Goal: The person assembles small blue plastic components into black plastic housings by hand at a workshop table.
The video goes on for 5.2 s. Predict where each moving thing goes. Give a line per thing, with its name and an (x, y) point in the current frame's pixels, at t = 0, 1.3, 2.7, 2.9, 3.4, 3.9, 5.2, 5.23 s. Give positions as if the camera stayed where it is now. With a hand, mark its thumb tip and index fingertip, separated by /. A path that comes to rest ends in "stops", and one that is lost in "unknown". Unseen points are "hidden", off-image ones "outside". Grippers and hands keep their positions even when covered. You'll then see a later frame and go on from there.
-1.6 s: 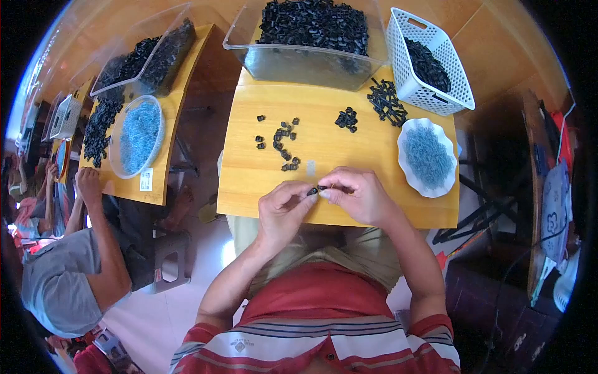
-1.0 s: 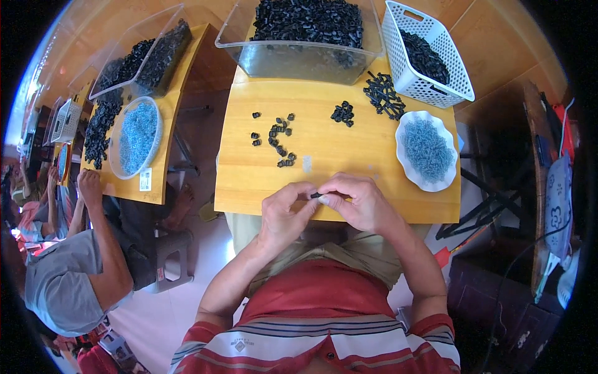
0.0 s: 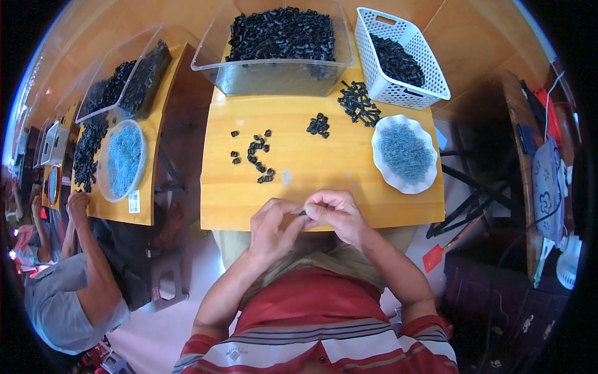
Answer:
small black plastic assembly: (304, 212) (340, 177) hidden hidden hidden hidden hidden hidden
left hand: (302, 217)/(295, 207) (319, 218)/(316, 204) (264, 185)/(263, 177) (266, 186)/(266, 179) (259, 175)/(256, 163) (260, 182)/(257, 173) (264, 154)/(255, 136) (266, 154)/(256, 135)
right hand: (309, 207)/(304, 210) (341, 186)/(343, 177) (321, 196)/(319, 186) (317, 197)/(316, 186) (309, 195)/(308, 186) (313, 192)/(312, 184) (319, 134)/(323, 119) (316, 132)/(320, 116)

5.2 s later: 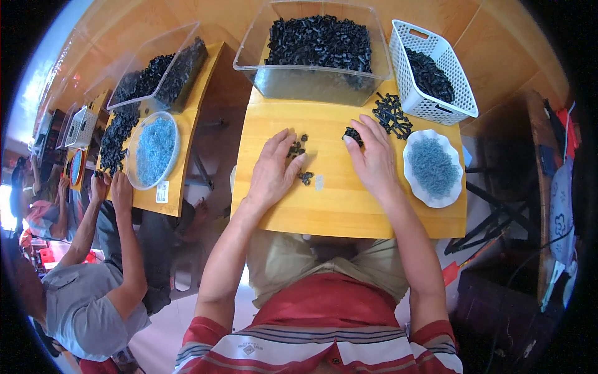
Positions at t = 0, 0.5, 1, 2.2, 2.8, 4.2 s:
loose group of black plastic housings: (298, 152) (303, 154) (289, 163) hidden hidden hidden
small cluster of black plastic parts: (351, 136) (309, 146) hidden hidden hidden hidden
left hand: (301, 157)/(293, 138) (313, 153)/(301, 133) (248, 202)/(256, 193) (319, 222)/(335, 220) (323, 231)/(336, 232) outside/(342, 2)
right hand: (352, 140)/(357, 125) (311, 150)/(312, 133) (282, 177)/(283, 149) (313, 241)/(309, 231) (322, 258)/(315, 252) (354, 229)/(358, 225)

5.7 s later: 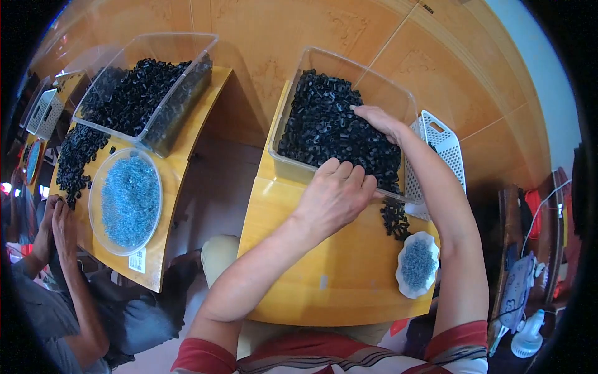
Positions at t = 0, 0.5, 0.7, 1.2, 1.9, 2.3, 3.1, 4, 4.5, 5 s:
double handful of black plastic housings: hidden hidden hidden hidden hidden hidden hidden (329, 109) (338, 94) (357, 102)
left hand: (374, 194)/(357, 192) (375, 196)/(358, 196) (374, 196)/(356, 197) (372, 197)/(356, 196) (382, 196)/(380, 161) (373, 147)/(339, 100) (320, 122)/(301, 131) (320, 86)/(320, 95) (329, 71)/(340, 80) (344, 73)/(354, 89)
right hand: (352, 107)/(353, 111) (352, 111)/(358, 111) (339, 96)/(343, 89) (300, 107)/(306, 95) (299, 133)/(298, 139) (320, 127)/(310, 128) (323, 123)/(319, 132) (343, 93)/(329, 104) (350, 78)/(338, 85) (373, 83)/(357, 87)

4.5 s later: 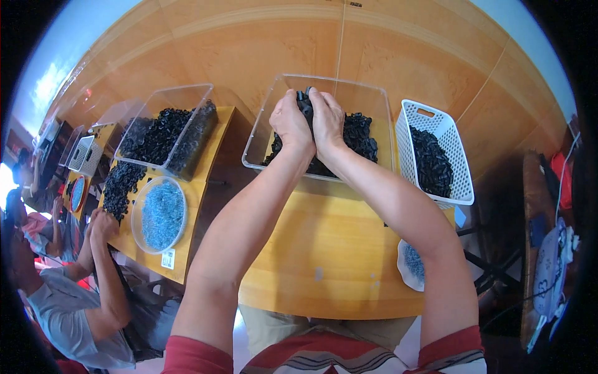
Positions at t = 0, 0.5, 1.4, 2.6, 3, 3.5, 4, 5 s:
double handful of black plastic housings: (306, 108) (316, 110) (327, 114) (316, 234) (319, 234) (321, 230) (321, 230) (323, 234)
left hand: (291, 91)/(302, 96) (296, 90)/(309, 100) (310, 95)/(321, 100) (308, 224)/(313, 224) (310, 224)/(315, 223) (310, 224)/(315, 223) (313, 225)/(314, 223) (320, 230)/(316, 227)
right hand: (312, 92)/(307, 100) (323, 90)/(316, 97) (335, 98)/(329, 94) (322, 226)/(319, 220) (323, 228)/(320, 223) (324, 229)/(323, 224) (327, 230)/(326, 225) (329, 237)/(328, 231)

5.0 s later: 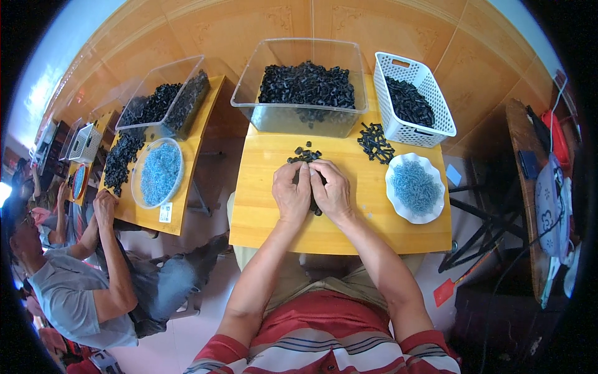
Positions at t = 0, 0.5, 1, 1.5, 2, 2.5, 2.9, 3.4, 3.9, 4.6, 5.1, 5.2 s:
small black plastic housing: hidden hidden hidden hidden (318, 210) (320, 216) (319, 229) (319, 250) (335, 248) (342, 253) (345, 258) (345, 257)
left hand: (305, 166)/(301, 165) (305, 169)/(300, 164) (288, 165)/(286, 162) (277, 145)/(275, 141) (278, 170)/(276, 166) (282, 211)/(281, 206) (298, 242)/(297, 236) (310, 252)/(311, 245) (330, 255)/(333, 244) (338, 258)/(341, 249) (340, 264)/(344, 256) (340, 264)/(344, 256)
right hand: (314, 171)/(312, 166) (314, 173)/(313, 167) (316, 173)/(315, 167) (329, 173)/(328, 169) (337, 209)/(336, 203) (324, 223)/(322, 215) (319, 248)/(323, 230) (324, 253)/(327, 246) (340, 250)/(339, 243) (410, 227)/(414, 217) (413, 226)/(413, 221) (413, 226)/(414, 222)

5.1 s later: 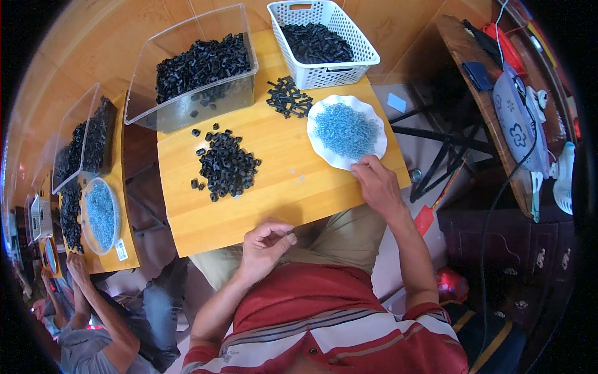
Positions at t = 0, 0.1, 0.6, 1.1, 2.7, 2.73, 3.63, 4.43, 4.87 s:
small black plastic housing: (292, 231) (293, 231) (295, 231) (300, 220) (275, 220) (275, 219) (270, 211) stops
tiny blue plastic component: hidden hidden (360, 165) (322, 206) hidden hidden hidden hidden hidden
small black plastic piece: hidden hidden hidden (257, 162) (261, 163) (263, 163) (272, 208) (271, 214) (268, 211)
left hand: (291, 239)/(291, 229) (291, 238)/(291, 230) (294, 240)/(294, 230) (300, 226)/(296, 214) (278, 225)/(273, 217) (277, 225)/(273, 217) (272, 215)/(266, 206) (273, 218)/(263, 208) (269, 217)/(259, 208)
right hand: (358, 173)/(357, 168) (359, 173)/(358, 168) (364, 170)/(367, 165) (329, 205)/(336, 191) (268, 165)/(268, 159) (269, 165)/(269, 159) (280, 211)/(276, 205) (277, 215)/(273, 209) (276, 207)/(269, 208)

